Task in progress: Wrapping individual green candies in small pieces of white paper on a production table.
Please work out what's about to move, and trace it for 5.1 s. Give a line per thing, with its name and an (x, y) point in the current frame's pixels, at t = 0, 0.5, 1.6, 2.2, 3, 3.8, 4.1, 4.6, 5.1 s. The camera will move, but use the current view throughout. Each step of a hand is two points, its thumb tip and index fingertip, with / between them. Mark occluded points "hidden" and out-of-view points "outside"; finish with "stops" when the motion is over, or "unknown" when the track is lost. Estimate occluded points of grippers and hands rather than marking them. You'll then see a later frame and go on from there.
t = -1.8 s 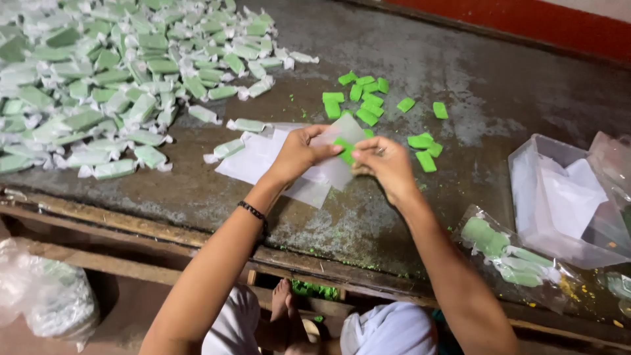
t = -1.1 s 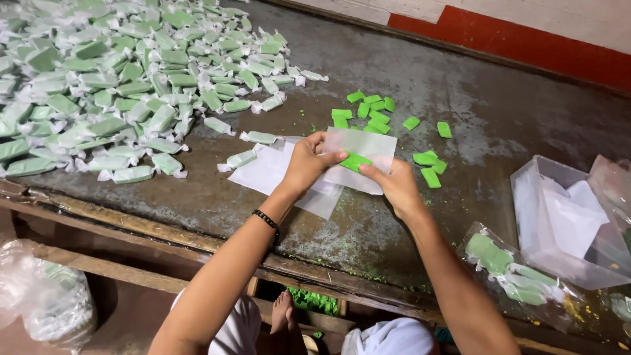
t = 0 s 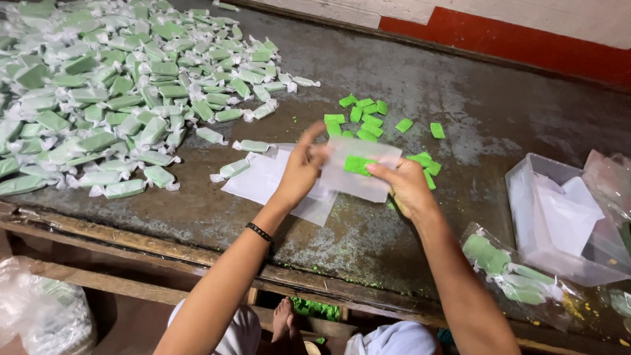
green candy: (419, 160) (419, 160) (419, 160) (419, 160) (411, 159) (375, 159) (357, 171) (357, 172) (350, 164)
white wrapping paper: hidden hidden hidden hidden (308, 167) (300, 156) (305, 156) (276, 146) (341, 157)
left hand: (323, 153)/(323, 123) (358, 171)/(348, 166) (354, 176)/(356, 162) (351, 170)/(342, 180) (299, 169)/(278, 152) (274, 152)/(270, 148) (278, 151)/(277, 153) (260, 136)/(252, 127) (346, 159)/(333, 140)
right hand: (368, 166)/(372, 159) (370, 161)/(365, 151) (371, 168)/(372, 165) (382, 160)/(387, 160) (418, 172)/(415, 154) (380, 170)/(388, 158) (361, 169)/(365, 161) (360, 169)/(364, 161) (354, 163)/(359, 156)

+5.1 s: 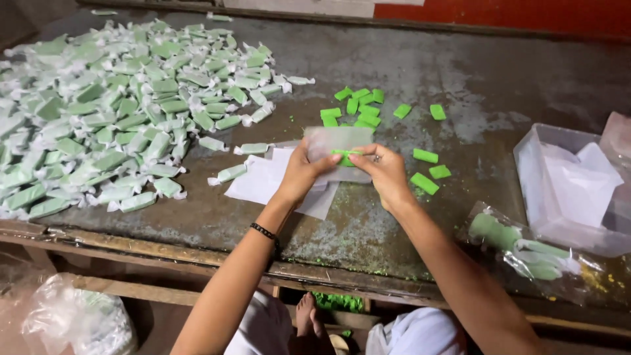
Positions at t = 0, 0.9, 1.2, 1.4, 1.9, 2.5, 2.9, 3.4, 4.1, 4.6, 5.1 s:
green candy: (345, 157) (350, 161) (352, 157) (356, 157) (347, 165) (341, 158) (352, 161) (368, 152) (357, 164) (353, 155) (352, 159)
white wrapping paper: (338, 151) (352, 163) (354, 159) (357, 158) (347, 162) (341, 156) (350, 162) (369, 149) (360, 162) (351, 150) (352, 153)
left hand: (341, 152)/(328, 135) (343, 155)/(341, 132) (320, 146)/(324, 127) (340, 170)/(339, 132) (335, 155)/(336, 138) (341, 161)/(333, 140) (350, 165)/(343, 143) (335, 160)/(336, 142) (359, 167)/(352, 162) (342, 152)/(333, 153) (339, 153)/(316, 123)
right hand: (352, 155)/(357, 148) (356, 157)/(364, 161) (361, 153)/(368, 153) (366, 153)/(370, 154) (355, 170)/(354, 165) (367, 158)/(370, 139) (359, 163)/(366, 156) (373, 158)/(379, 148) (366, 167)/(366, 164) (383, 151)/(384, 142) (357, 165)/(375, 134)

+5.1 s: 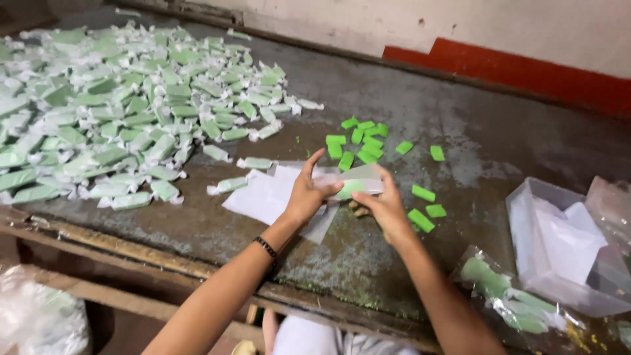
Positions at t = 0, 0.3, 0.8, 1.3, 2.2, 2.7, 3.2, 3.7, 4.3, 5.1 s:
green candy: (349, 188) (352, 187) (355, 197) (355, 197) (361, 190) (357, 178) hidden hidden hidden hidden
white wrapping paper: (349, 182) (352, 182) (353, 195) (354, 197) (361, 190) (357, 178) hidden hidden hidden hidden
green candy: (423, 193) (423, 193) (423, 193) (423, 193) (423, 193) (423, 193) (423, 193) (423, 193) (382, 185) (350, 176)
white wrapping paper: hidden hidden hidden hidden hidden hidden hidden (301, 172) (317, 168) (344, 172)
left hand: (337, 181)/(318, 148) (342, 187)/(331, 160) (351, 187)/(352, 180) (352, 216)/(352, 191) (346, 184)/(347, 196) (341, 182)/(342, 195) (228, 128)/(220, 121) (290, 183)/(277, 176) (309, 168)/(312, 157) (325, 169)/(330, 167)
right hand: (353, 195)/(373, 167) (358, 190)/(374, 159) (363, 194)/(364, 187) (369, 188)/(367, 184) (382, 180)/(383, 182) (383, 170)/(379, 179) (424, 169)/(421, 169) (424, 196)/(427, 188) (392, 189)/(387, 188) (364, 178)/(363, 172)

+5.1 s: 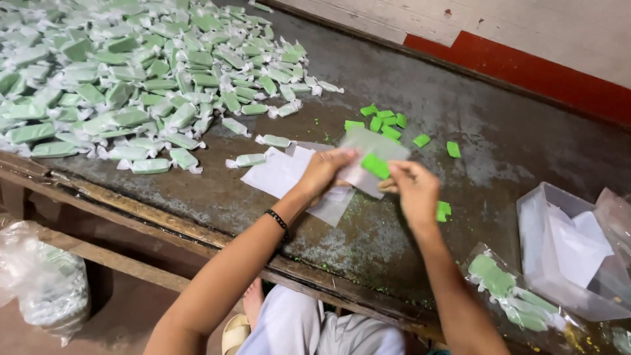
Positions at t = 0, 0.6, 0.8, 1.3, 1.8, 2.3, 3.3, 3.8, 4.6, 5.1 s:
green candy: (376, 166) (374, 172) (369, 172) (373, 175) (371, 173) (381, 174) (380, 183) (379, 187) (373, 183) (385, 185)
white wrapping paper: (371, 161) (373, 170) (367, 172) (372, 175) (372, 173) (384, 171) (383, 177) (384, 180) (376, 179) (377, 183)
left hand: (353, 156)/(357, 155) (362, 170)/(359, 165) (358, 167)/(355, 166) (370, 174)/(368, 160) (371, 176)/(368, 157) (365, 182)/(365, 161) (377, 189)/(378, 177) (377, 188)/(375, 179) (373, 177)/(373, 167) (378, 196)/(379, 178)
right hand: (391, 169)/(390, 163) (386, 168)/(385, 169) (376, 173)/(375, 181) (370, 179)/(374, 170) (383, 178)/(389, 172) (386, 178)/(390, 169) (382, 189)/(382, 184) (382, 189)/(379, 186) (382, 187)/(387, 156) (387, 183)/(386, 177)

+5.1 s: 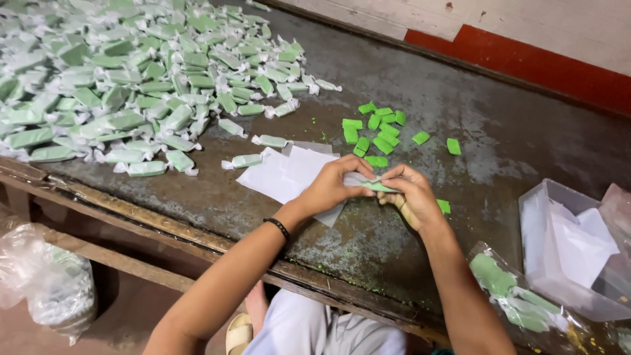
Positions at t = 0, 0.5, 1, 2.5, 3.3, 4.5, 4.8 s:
green candy: (376, 161) (376, 161) (376, 161) (369, 171) (363, 171) (381, 169) (370, 176)
white wrapping paper: hidden hidden hidden (351, 166) (351, 172) (382, 166) (370, 172)
left hand: (373, 196)/(374, 178) (366, 183)/(368, 168) (365, 171)/(360, 184) (347, 152)/(347, 159) (356, 171)/(356, 168) (361, 189)/(352, 129) (367, 183)/(364, 174)
right hand: (384, 182)/(383, 176) (390, 176)/(389, 175) (394, 169)/(401, 172) (381, 172)/(386, 162) (374, 171)/(392, 163) (392, 175)/(391, 171) (372, 182)/(370, 178)

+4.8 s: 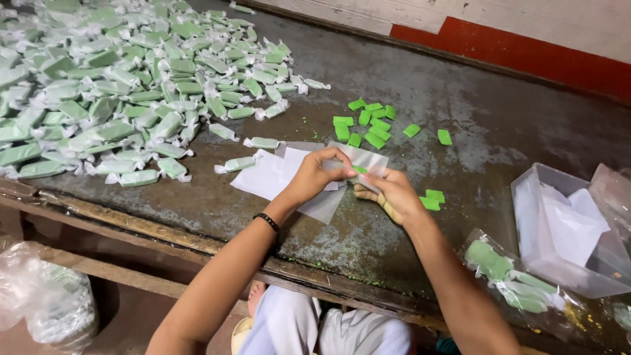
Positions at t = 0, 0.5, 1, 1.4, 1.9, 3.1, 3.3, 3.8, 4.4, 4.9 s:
green candy: (360, 170) (343, 167) (374, 165) (378, 168) (365, 180) (376, 186) (364, 153) hidden hidden hidden
white wrapping paper: (359, 166) (345, 162) (379, 159) (379, 160) (363, 178) (376, 186) (363, 153) hidden hidden hidden
green candy: (435, 196) (435, 196) (435, 196) (435, 196) (435, 196) (435, 196) (428, 194) (416, 191) (397, 182) (380, 219)
green candy: (429, 204) (429, 204) (429, 204) (429, 204) (429, 204) (429, 204) (429, 204) (429, 204) (429, 204) (396, 190)
left hand: (357, 176)/(353, 168) (344, 161)/(336, 158) (348, 167)/(334, 130) (347, 152)/(335, 154) (358, 174)/(362, 170) (367, 198)/(356, 194) (330, 152)/(334, 153) (295, 163)/(283, 154) (278, 155)/(273, 145) (294, 148)/(295, 147)
right hand: (362, 176)/(360, 172) (380, 162)/(378, 152) (384, 168)/(400, 142) (386, 167)/(400, 140) (375, 175)/(373, 168) (384, 173)/(390, 171) (397, 155)/(393, 154) (417, 199)/(425, 190) (409, 182)/(408, 173) (404, 200)/(406, 182)

